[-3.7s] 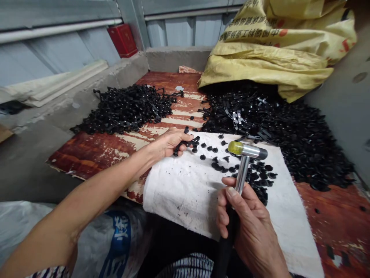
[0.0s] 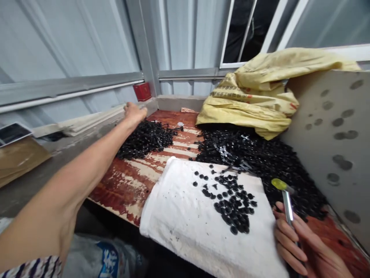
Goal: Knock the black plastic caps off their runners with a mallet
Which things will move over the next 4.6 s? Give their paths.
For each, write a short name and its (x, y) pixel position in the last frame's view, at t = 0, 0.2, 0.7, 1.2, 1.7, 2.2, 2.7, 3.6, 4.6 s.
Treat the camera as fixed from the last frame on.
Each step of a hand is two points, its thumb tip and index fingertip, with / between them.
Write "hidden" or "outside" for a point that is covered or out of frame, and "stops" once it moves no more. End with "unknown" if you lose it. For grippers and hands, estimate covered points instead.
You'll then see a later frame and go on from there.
yellow-tipped mallet: (290, 219) (293, 221) (295, 223) (304, 229) (314, 235) (316, 237) (295, 217) (242, 208) (238, 221)
black plastic runner: hidden hidden (221, 144) (238, 130) (238, 155) (231, 155) (228, 174) (183, 191) (184, 189)
left hand: (159, 117)/(156, 115) (196, 142)/(197, 141) (214, 141)/(212, 142) (228, 125)/(227, 126) (235, 145)/(225, 143) (229, 142)/(225, 142) (235, 166)/(227, 165) (198, 183)/(191, 187) (191, 179)/(188, 183)
right hand: (293, 214)/(279, 212) (292, 217)/(280, 209) (298, 221)/(279, 210) (310, 226)/(289, 213) (320, 233)/(297, 216) (323, 232)/(298, 217) (289, 214)/(277, 205) (227, 203)/(226, 204) (225, 217)/(226, 218)

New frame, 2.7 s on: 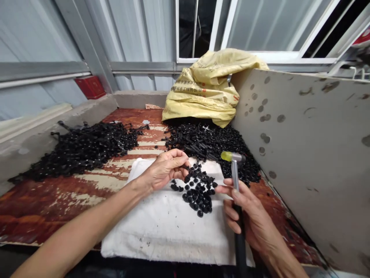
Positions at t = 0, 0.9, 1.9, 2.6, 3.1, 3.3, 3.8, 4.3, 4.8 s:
yellow-tipped mallet: (236, 192) (200, 197) (198, 209) (199, 209) (198, 210) (191, 205) (180, 190) (177, 189) (185, 188)
black plastic runner: (187, 168) (148, 196) (152, 193) (152, 192) (152, 193) (151, 192) (151, 192) (150, 193) (153, 196)
left hand: (192, 159)/(186, 160) (163, 183)/(155, 190) (159, 180)/(156, 185) (158, 180)/(155, 186) (158, 181)/(156, 187) (158, 180)/(154, 187) (158, 185)/(155, 190) (157, 186)/(152, 193) (160, 188)/(154, 197)
right hand: (232, 190)/(227, 185) (187, 196)/(189, 196) (187, 210)/(190, 209) (189, 210)/(191, 210) (189, 208)/(189, 208) (189, 210)/(184, 187) (184, 204)/(172, 187) (183, 203)/(172, 181) (177, 189)/(175, 185)

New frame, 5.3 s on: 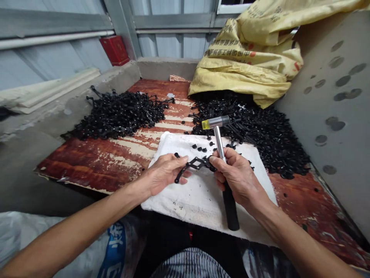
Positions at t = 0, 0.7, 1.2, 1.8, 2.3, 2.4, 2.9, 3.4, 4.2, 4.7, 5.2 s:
yellow-tipped mallet: (222, 160) (228, 182) (229, 183) (229, 182) (230, 182) (230, 182) (231, 182) (230, 182) (225, 182) (225, 158) (210, 149)
black plastic runner: (194, 164) (187, 145) stops
left hand: (191, 156)/(187, 159) (189, 142)/(187, 141) (188, 142)/(186, 141) (189, 142)/(187, 142) (190, 141)/(188, 140) (190, 141)/(188, 141) (190, 141)/(188, 141) (190, 141)/(187, 141) stops
right hand: (208, 156)/(215, 158) (217, 178)/(218, 185) (219, 180)/(220, 185) (218, 180)/(219, 185) (220, 180)/(221, 184) (220, 179)/(220, 184) (219, 180)/(221, 184) (220, 181)/(220, 185) (220, 181)/(214, 182) (224, 161)/(214, 138) (221, 157)/(207, 137)

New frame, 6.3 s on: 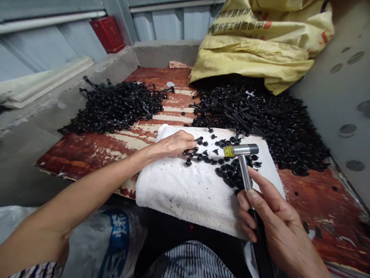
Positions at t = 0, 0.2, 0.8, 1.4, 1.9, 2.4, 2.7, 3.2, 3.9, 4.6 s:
yellow-tipped mallet: (248, 188) (247, 188) (247, 188) (236, 159) (243, 143) (233, 143) (227, 158) (236, 172) (251, 188) (243, 186)
black plastic runner: (191, 152) (192, 153) (192, 153) (190, 152) (190, 152) (189, 152) (198, 159) (200, 155) (202, 151) (202, 151)
left hand: (199, 147)/(189, 150) (199, 146)/(189, 150) (198, 147)/(189, 151) (195, 146)/(187, 149) (194, 146)/(187, 150) (196, 147)/(187, 153) (199, 149)/(191, 153) (198, 148)/(198, 154) (200, 143)/(198, 149) (201, 143)/(197, 150)
right hand: (247, 186)/(244, 167) (248, 187)/(243, 167) (247, 188)/(242, 167) (237, 164)/(225, 140) (235, 153)/(224, 125) (222, 147)/(215, 140) (213, 155)/(220, 161) (223, 169)/(221, 175) (242, 186)/(236, 187) (238, 185)/(229, 183)

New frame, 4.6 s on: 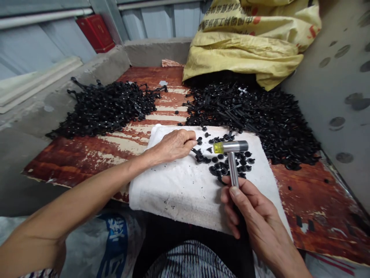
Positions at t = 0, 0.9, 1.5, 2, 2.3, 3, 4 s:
yellow-tipped mallet: (235, 185) (241, 184) (241, 183) (241, 183) (242, 183) (243, 174) (219, 149)
right hand: (230, 184)/(222, 181) (235, 181)/(233, 180) (237, 182)/(233, 180) (239, 182)/(234, 179) (239, 182)/(234, 178) (237, 175)/(233, 153) (228, 156)/(220, 136)

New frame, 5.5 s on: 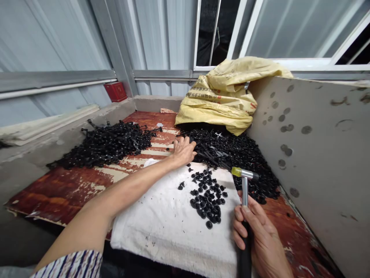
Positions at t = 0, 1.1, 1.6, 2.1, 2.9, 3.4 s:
yellow-tipped mallet: (245, 205) (251, 208) (251, 209) (218, 208) (197, 212) (212, 219)
black plastic runner: hidden (185, 147) (183, 149) (192, 200) (178, 228) (174, 202)
left hand: (195, 152)/(194, 148) (181, 149)/(183, 147) (172, 153)/(186, 148) (182, 204)/(196, 206) (185, 214)/(179, 221) (181, 192)/(174, 196)
right hand: (239, 203)/(239, 198) (245, 205)/(242, 198) (243, 206)/(241, 199) (209, 207)/(210, 204) (187, 209)/(188, 206) (201, 215)/(204, 211)

